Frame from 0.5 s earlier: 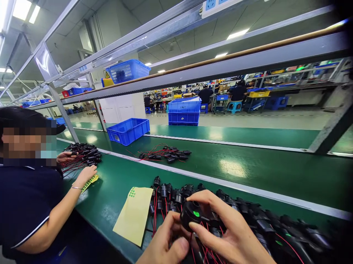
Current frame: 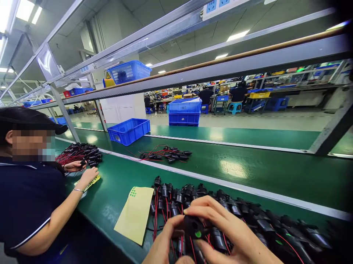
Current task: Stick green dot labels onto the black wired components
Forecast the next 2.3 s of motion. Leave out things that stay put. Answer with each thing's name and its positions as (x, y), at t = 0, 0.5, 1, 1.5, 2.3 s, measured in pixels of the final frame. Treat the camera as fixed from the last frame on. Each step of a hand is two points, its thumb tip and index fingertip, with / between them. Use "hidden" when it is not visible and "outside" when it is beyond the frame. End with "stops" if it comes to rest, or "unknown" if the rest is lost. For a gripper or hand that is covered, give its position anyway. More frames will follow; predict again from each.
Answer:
black round component with red wires and green dot: (194, 227) (191, 242) (191, 248) (204, 184) hidden
left hand: (195, 263)/(191, 218) (192, 255)/(189, 227) (191, 261)/(191, 232) (159, 221)/(164, 206) (138, 200)/(132, 188)
right hand: (205, 235)/(183, 217) (208, 251)/(183, 234) (207, 257)/(189, 240) (196, 186)/(192, 182) (172, 187)/(174, 184)

